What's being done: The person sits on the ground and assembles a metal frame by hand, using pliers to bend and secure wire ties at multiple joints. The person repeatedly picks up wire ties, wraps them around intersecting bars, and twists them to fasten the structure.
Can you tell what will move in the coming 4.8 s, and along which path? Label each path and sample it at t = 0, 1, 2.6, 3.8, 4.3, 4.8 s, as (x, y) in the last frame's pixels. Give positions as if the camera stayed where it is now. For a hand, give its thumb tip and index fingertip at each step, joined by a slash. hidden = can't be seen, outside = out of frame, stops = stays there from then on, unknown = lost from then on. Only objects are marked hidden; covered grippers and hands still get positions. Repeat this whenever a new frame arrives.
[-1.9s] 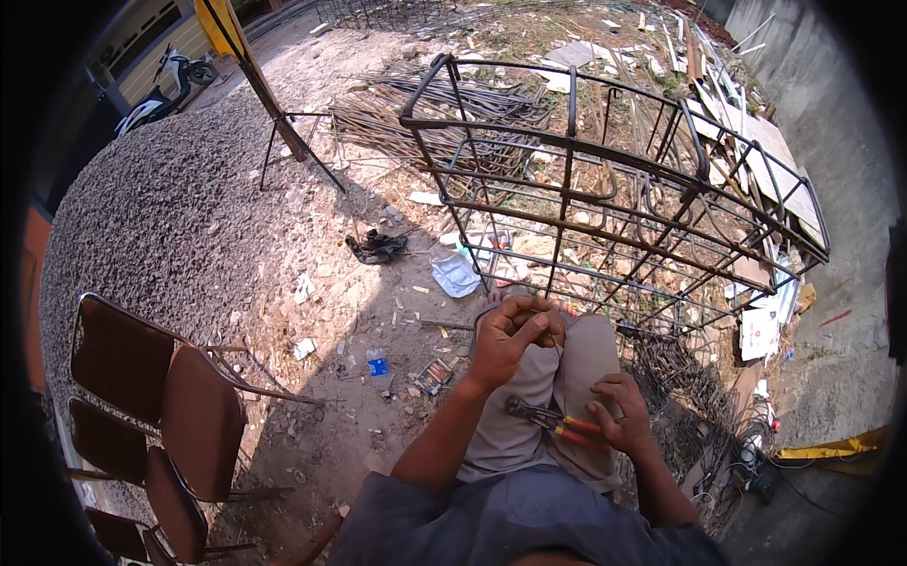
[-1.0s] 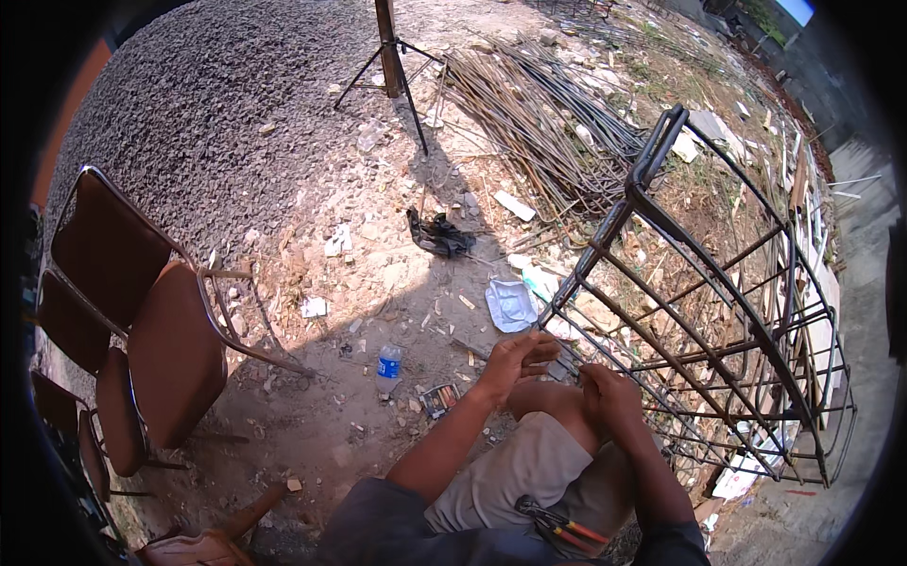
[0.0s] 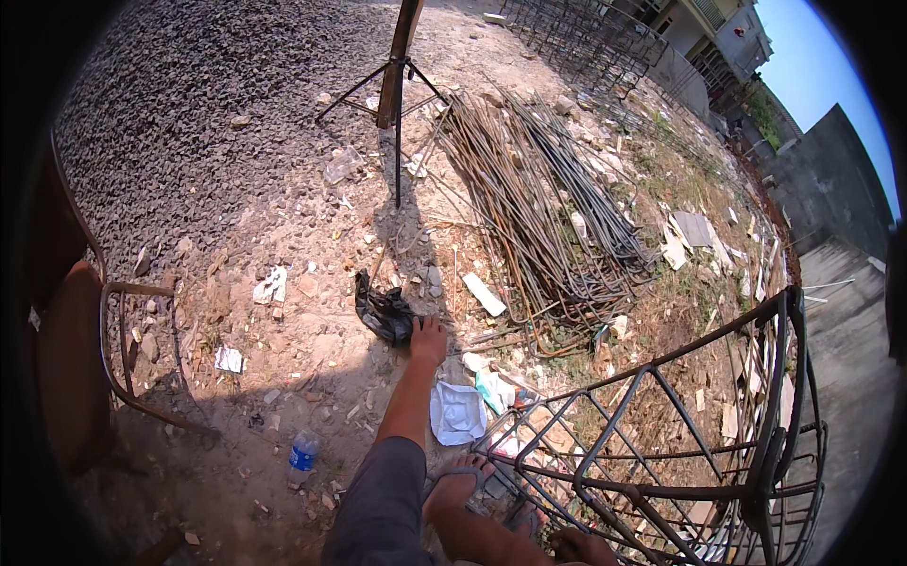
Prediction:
L-shaped rusty rebar rod: (437, 318) (422, 550) outside outside outside outside
left hand: (443, 345)/(441, 323) (430, 497)/(465, 489) (288, 407)/(286, 391) (283, 403)/(317, 420) outside outside
right hand: (554, 547)/(548, 541) outside/(525, 560) unknown

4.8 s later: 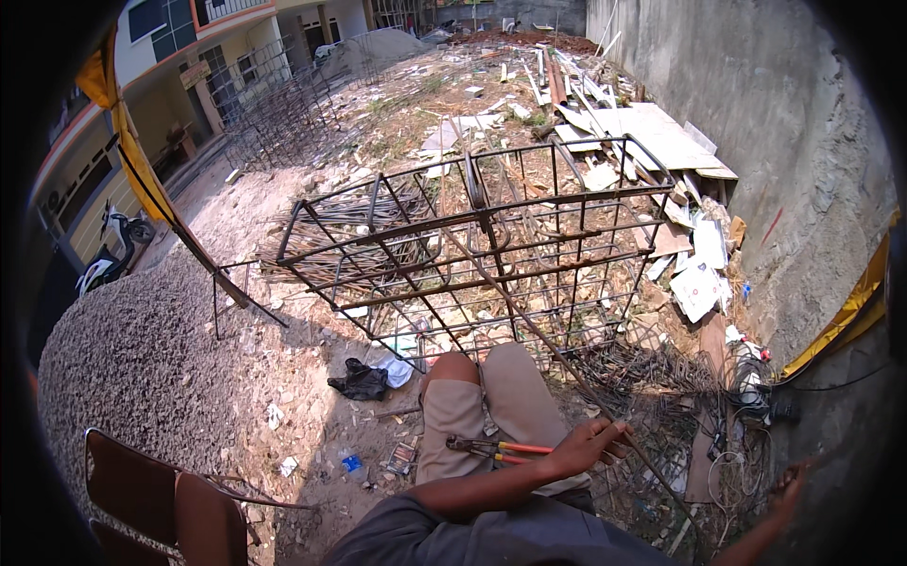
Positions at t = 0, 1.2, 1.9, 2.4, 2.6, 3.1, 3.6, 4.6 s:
L-shaped rusty rebar rod: (602, 413) (449, 332) (477, 291) (474, 248) (476, 240) (467, 222) (476, 221) (476, 213)
left hand: (619, 422)/(628, 432) (463, 273)/(479, 272) (477, 296)/(471, 265) (469, 249)/(463, 227) (473, 244)/(465, 224) (475, 233)/(458, 208) (482, 227)/(467, 205) (479, 226)/(463, 205)
right hand: (806, 461)/(794, 470) (600, 366)/(571, 382) (630, 264)/(607, 283) (603, 224)/(582, 243) (596, 210)/(575, 231) (595, 197)/(582, 213) (593, 214)/(591, 215) (536, 209)/(529, 214)

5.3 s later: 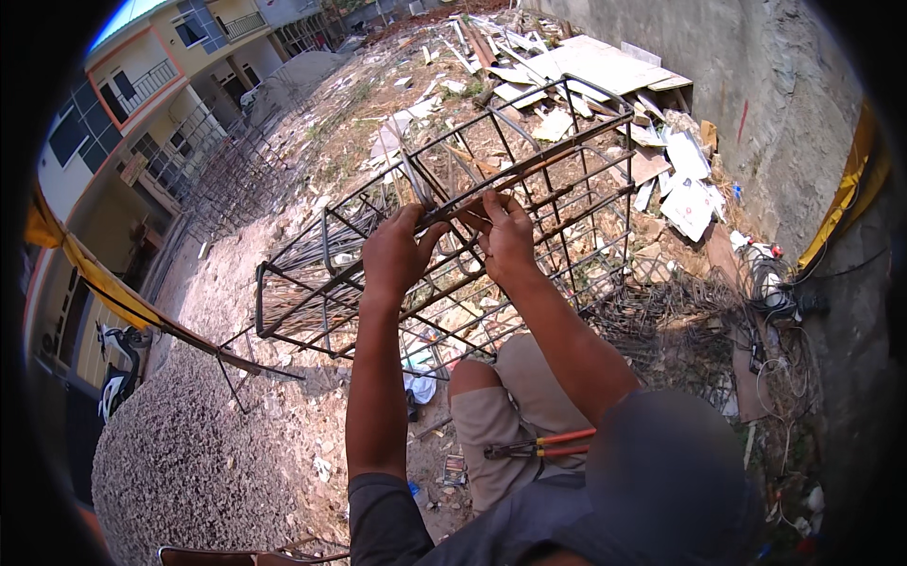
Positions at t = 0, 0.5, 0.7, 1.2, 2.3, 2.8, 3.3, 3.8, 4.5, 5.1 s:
thin tie wire: hidden hidden hidden hidden (473, 262) (449, 242) (448, 239) (480, 240) (473, 241) (445, 238)
right hand: (491, 190)/(486, 197) (491, 195)/(485, 199) (491, 196)/(486, 201) (491, 196)/(484, 202) (482, 269)/(471, 271) (449, 242)/(447, 240) (449, 250)/(450, 243) (496, 251)/(491, 243) (493, 246)/(488, 238) (441, 242)/(434, 240)

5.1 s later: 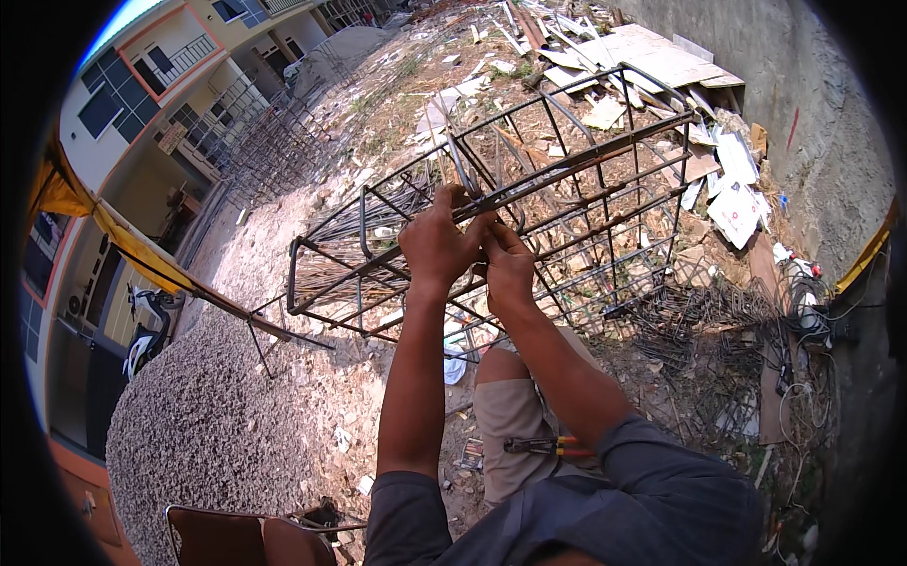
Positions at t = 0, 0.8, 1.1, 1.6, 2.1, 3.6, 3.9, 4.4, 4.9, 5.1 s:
thin tie wire: (489, 222) (491, 223) (490, 221) (501, 207) (496, 216) (500, 200) (504, 199) stops
left hand: (488, 215)/(459, 192) (488, 215)/(483, 163) (488, 217)/(481, 176) (499, 214)/(492, 185) (499, 217)/(492, 176) (492, 215)/(495, 192) (489, 211)/(500, 188) stops
right hand: (484, 227)/(478, 224) (480, 226)/(486, 221) (486, 224)/(494, 219) (506, 233)/(513, 206) (489, 234)/(486, 235) (506, 199)/(507, 214) (516, 194)/(511, 205) (523, 194)/(518, 197) (517, 211)/(514, 197) (522, 201)/(522, 198)

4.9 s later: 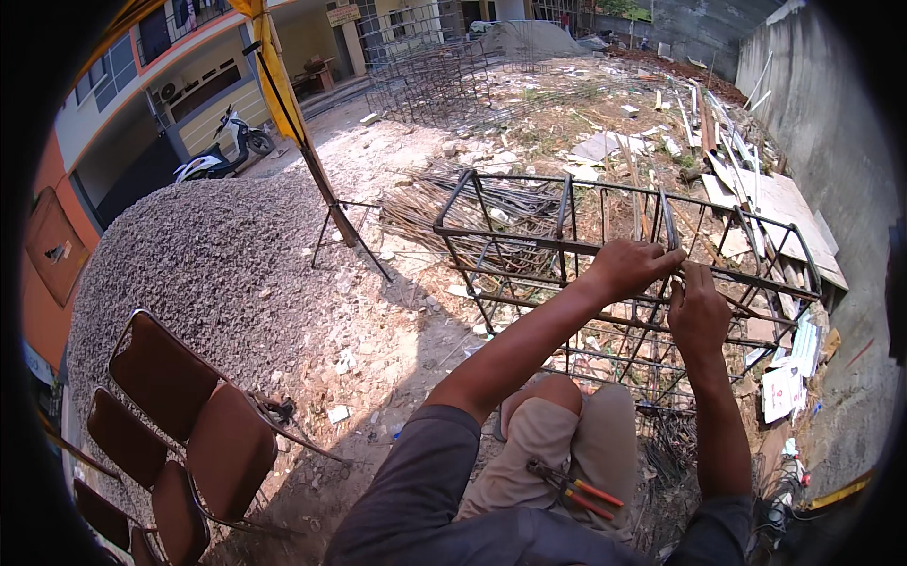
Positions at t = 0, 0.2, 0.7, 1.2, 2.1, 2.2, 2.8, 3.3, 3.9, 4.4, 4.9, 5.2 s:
orange-handled pliers: (570, 487) (570, 487) (570, 487) (570, 487) (643, 431) (676, 399) (694, 336) (713, 321) (711, 329) (708, 323) (706, 327) (720, 313)
left hand: (664, 270)/(678, 255) (667, 272)/(677, 254) (668, 272)/(675, 254) (675, 272)/(677, 259) (669, 268)/(672, 256) (671, 268)/(675, 257) (670, 270)/(675, 258) (668, 270)/(673, 255) (669, 271)/(677, 255) (669, 269)/(675, 254) (664, 273)/(678, 237) (667, 274)/(678, 236)
right hand: (680, 282)/(685, 270) (688, 277)/(688, 275) (683, 262)/(688, 276) (688, 262)/(684, 270) (630, 435)/(623, 439) (660, 398)/(650, 394) (688, 339)/(678, 342) (697, 321)/(706, 353) (696, 359)/(718, 340) (698, 345)/(708, 357) (696, 373)/(722, 357) (722, 334)/(742, 323)

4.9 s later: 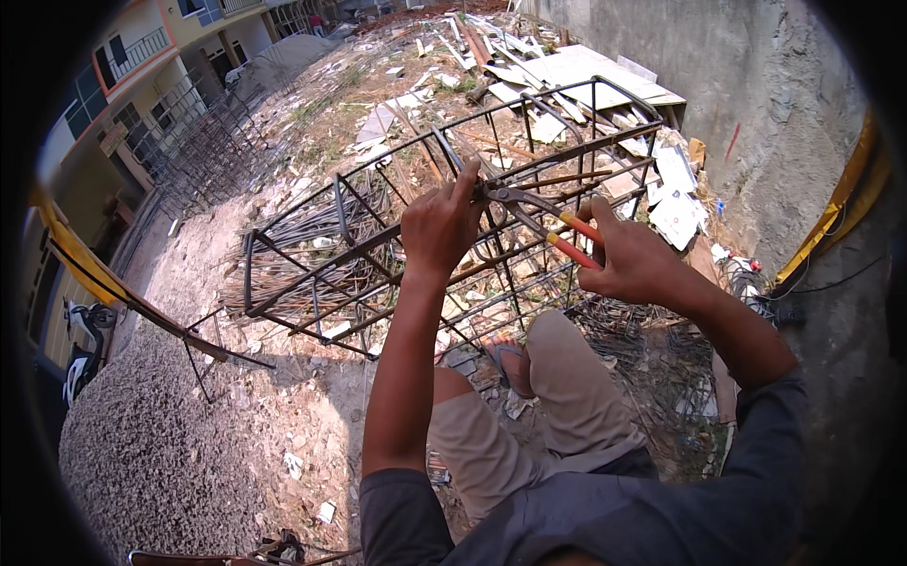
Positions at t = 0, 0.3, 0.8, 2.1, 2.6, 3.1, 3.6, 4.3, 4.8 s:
orange-handled pliers: (558, 228) (564, 206) (568, 210) (555, 227) (561, 220) (558, 227) (566, 209) (530, 261) (562, 220)
L-shaped rusty rebar rod: (451, 188) (446, 192) (450, 189) (447, 191) (452, 192) (449, 191) (448, 187) (470, 190) (470, 190)
left hand: (485, 203)/(476, 161) (488, 202)/(475, 161) (490, 199)/(487, 160) (484, 198)/(483, 167) (489, 199)/(487, 166) (484, 198)/(485, 166) (487, 195)/(486, 165) (466, 229)/(443, 203) (503, 179)/(531, 172)
right hand: (579, 275)/(596, 242) (581, 223)/(596, 198) (587, 241)/(593, 218) (580, 285)/(594, 240) (578, 251)/(597, 242) (588, 279)/(601, 236) (611, 226)/(613, 211) (537, 297)/(508, 317) (591, 252)/(594, 224)

